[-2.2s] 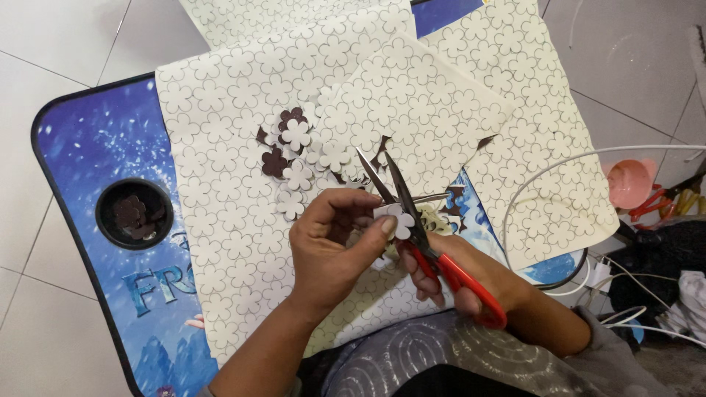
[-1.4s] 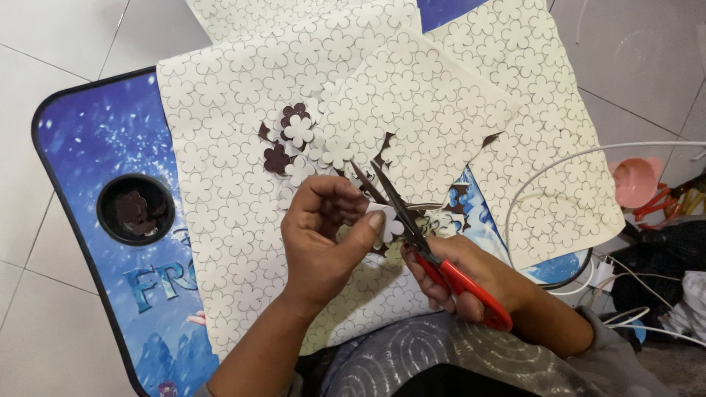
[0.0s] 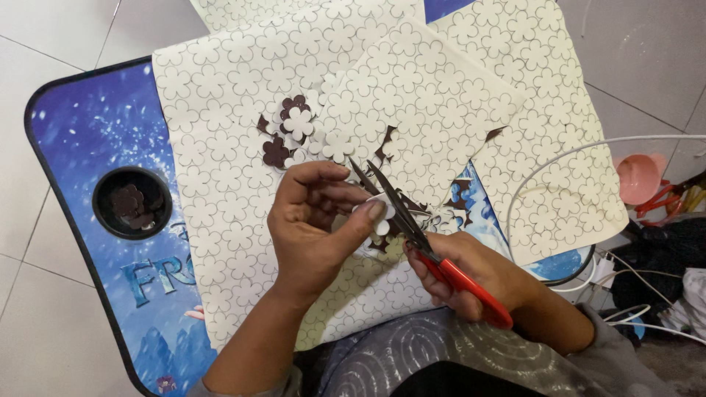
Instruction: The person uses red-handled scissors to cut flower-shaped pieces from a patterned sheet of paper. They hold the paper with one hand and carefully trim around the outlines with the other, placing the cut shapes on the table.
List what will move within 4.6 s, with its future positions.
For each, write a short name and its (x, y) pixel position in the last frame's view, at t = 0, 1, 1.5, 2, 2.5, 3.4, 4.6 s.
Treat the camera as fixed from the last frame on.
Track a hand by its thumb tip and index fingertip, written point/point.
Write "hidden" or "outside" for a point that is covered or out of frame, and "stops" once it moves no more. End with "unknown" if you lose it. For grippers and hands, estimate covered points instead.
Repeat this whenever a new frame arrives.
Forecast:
red-handled scissors: (426, 249) (427, 243) (427, 245) (422, 243) (461, 185) outside (414, 49)
small paper flower cutout: (382, 214) (379, 206) (377, 204) (373, 194) (388, 161) hidden outside
left hand: (373, 208)/(344, 176) (383, 215)/(352, 166) (379, 211)/(345, 163) (364, 200)/(329, 153) (346, 175)/(333, 141) (314, 158)/(308, 146) (484, 284)/(498, 252)
right hand: (460, 297)/(431, 279) (476, 299)/(409, 262) (473, 298)/(422, 271) (467, 297)/(427, 273) (495, 251)/(465, 205) outside (464, 103)/(387, 111)

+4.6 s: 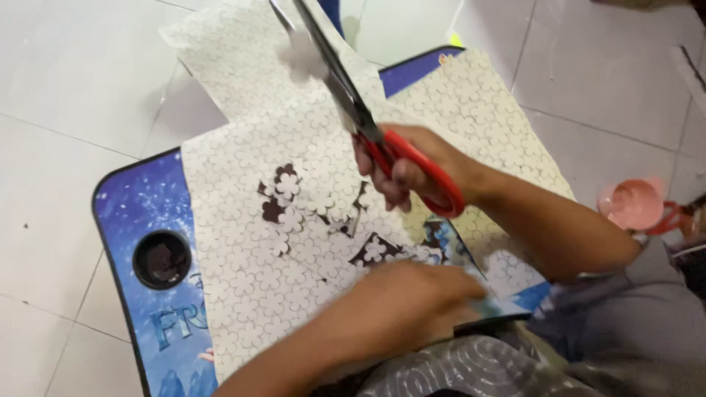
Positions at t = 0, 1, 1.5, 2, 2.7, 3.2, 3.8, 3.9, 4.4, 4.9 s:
red-handled scissors: (371, 130) (392, 222) stops
small paper flower cutout: (302, 55) (347, 188) (348, 196) (348, 194) (346, 194) (352, 197) (366, 201) (367, 202) (362, 201) (366, 208)
left hand: (470, 318)/(483, 286) (341, 197)/(328, 182) (340, 203)/(329, 189) (339, 199)/(329, 185) (333, 197)/(325, 182) (350, 203)/(334, 185) (357, 208)/(357, 207) (359, 209)/(359, 210) (352, 204)/(342, 192) (356, 210)/(350, 199)
right hand: (404, 168)/(364, 173) (418, 267)/(369, 230) (417, 265)/(378, 236) (420, 263)/(393, 247) (420, 267)/(398, 250) (430, 257)/(388, 244) (431, 258)/(398, 251) (430, 261)/(397, 250) (424, 264)/(372, 228) (425, 260)/(369, 230)

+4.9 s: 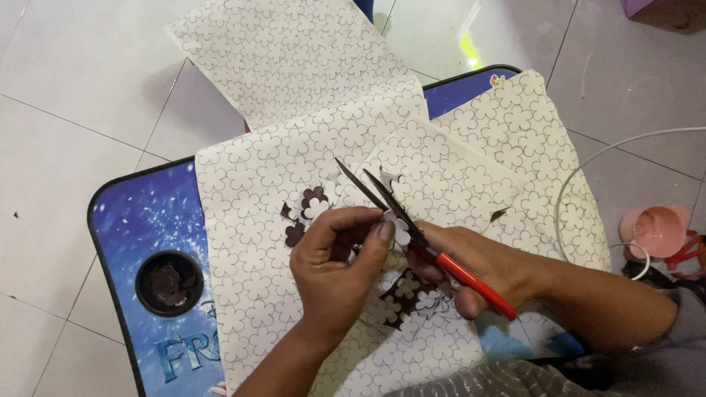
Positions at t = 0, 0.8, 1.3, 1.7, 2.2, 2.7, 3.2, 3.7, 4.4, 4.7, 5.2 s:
red-handled scissors: (426, 247) (423, 246) (422, 245) (419, 244) (417, 245) (419, 248) (420, 248) (420, 240) (425, 202) (423, 201) (423, 209)
small paper flower cutout: (395, 228) (387, 230) (379, 228) (367, 224) (364, 223) (364, 229) (356, 225) (354, 222) (376, 261) stops
flower-patterned paper scrap with brown back: (357, 189) (357, 189) (357, 189) (357, 189) (357, 189) (365, 190) (352, 191) (348, 199) (352, 217) (352, 241) (307, 189)
left hand: (384, 230)/(378, 217) (377, 229)/(366, 216) (366, 227)/(351, 207) (354, 222)/(336, 201) (362, 226)/(332, 199) (367, 231)/(336, 208) (356, 228)/(326, 199) (349, 226)/(324, 208) (366, 244)/(345, 183) (351, 261)/(348, 208) (317, 200)/(295, 152)
right hand: (471, 299)/(390, 247) (470, 299)/(393, 250) (473, 298)/(421, 274) (471, 290)/(431, 277) (467, 295)/(424, 274) (467, 306)/(425, 275) (465, 305)/(431, 278) (454, 291)/(437, 272) (467, 229)/(430, 241) (465, 230)/(430, 241) (463, 246)/(428, 244)

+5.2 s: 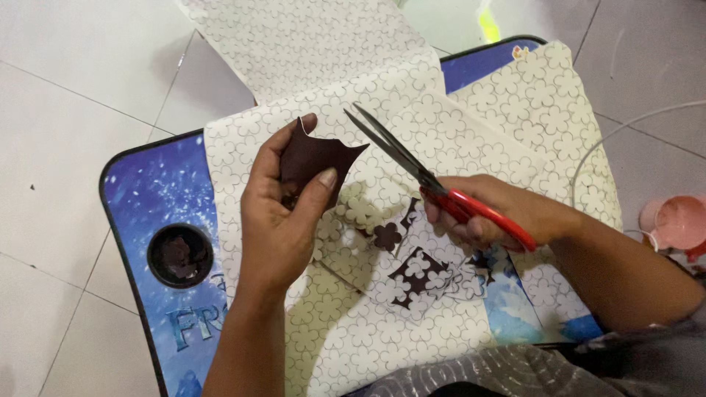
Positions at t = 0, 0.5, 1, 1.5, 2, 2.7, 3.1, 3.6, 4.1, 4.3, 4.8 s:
red-handled scissors: (436, 187) (439, 206) (443, 200) (446, 191) (442, 222) (439, 227) (438, 225) (438, 226) (442, 227) (440, 226) (439, 219)
flower-patterned paper scrap with brown back: (318, 163) (330, 168) (342, 148) (339, 140) (357, 168) (358, 178) (353, 175) (364, 176) (367, 176) (369, 174) (379, 152)
left hand: (327, 175)/(305, 125) (315, 188)/(340, 182) (314, 165)/(269, 115) (339, 170)/(279, 120) (377, 194)/(314, 158) (379, 204)/(321, 168) (369, 198)/(313, 159) (376, 202)/(327, 157) (375, 204)/(325, 154) (369, 201)/(312, 150) (373, 202)/(337, 176)
right hand: (478, 226)/(439, 224) (485, 253)/(436, 237) (472, 249)/(440, 227) (479, 242)/(436, 216) (458, 273)/(425, 239) (484, 284)/(440, 256) (483, 274)/(436, 255) (484, 280)/(414, 243) (488, 278)/(434, 252) (488, 278)/(434, 252) (478, 273)/(436, 246)

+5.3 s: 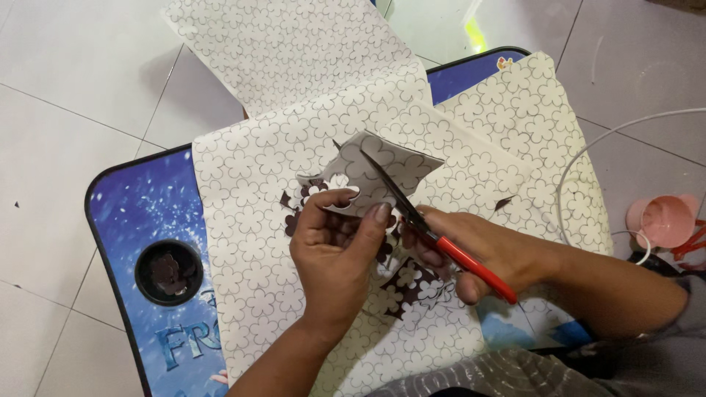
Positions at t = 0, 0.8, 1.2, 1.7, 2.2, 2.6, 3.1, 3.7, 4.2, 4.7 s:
flower-patterned paper scrap with brown back: (378, 176) (383, 162) (384, 163) (390, 168) (390, 166) (403, 171) (404, 172) (391, 176) (385, 178) (387, 195)
left hand: (378, 212)/(361, 196) (359, 205)/(332, 179) (353, 203)/(327, 181) (343, 199)/(334, 181) (347, 199)/(336, 183) (363, 209)/(352, 195) (365, 210)/(350, 192) (362, 211)/(350, 200) (362, 211)/(341, 205) (379, 222)/(354, 224)
right hand: (472, 289)/(417, 255) (477, 287)/(430, 260) (478, 287)/(431, 260) (467, 293)/(453, 266) (479, 285)/(429, 260) (476, 292)/(430, 263) (476, 294)/(439, 264) (480, 296)/(444, 266) (480, 288)/(427, 254) (494, 293)/(426, 263)

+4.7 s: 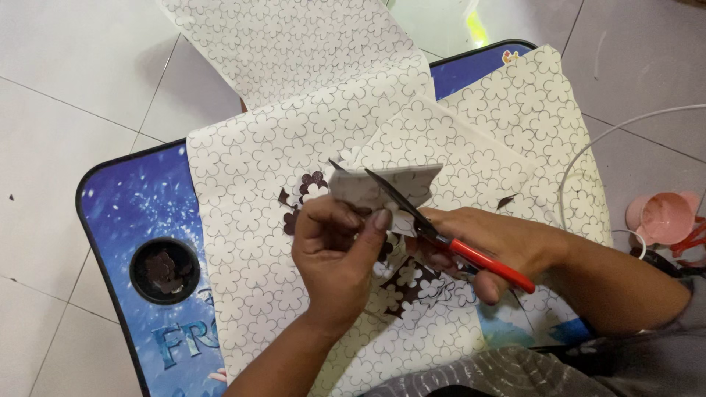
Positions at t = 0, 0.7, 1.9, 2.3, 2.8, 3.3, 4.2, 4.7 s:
flower-patterned paper scrap with brown back: (386, 192) (380, 201) (381, 189) (388, 189) (390, 190) (394, 180) (401, 184) (395, 182)
left hand: (378, 219)/(352, 222) (388, 225)/(362, 224) (380, 219)/(356, 212) (389, 224)/(366, 211) (380, 219)/(357, 200) (361, 213)/(344, 195) (387, 219)/(347, 184) (377, 214)/(339, 181)
right hand: (494, 291)/(425, 261) (482, 301)/(406, 243) (472, 295)/(428, 250) (484, 298)/(424, 249) (485, 293)/(439, 255) (482, 296)/(440, 260) (482, 299)/(432, 256) (482, 295)/(436, 260)

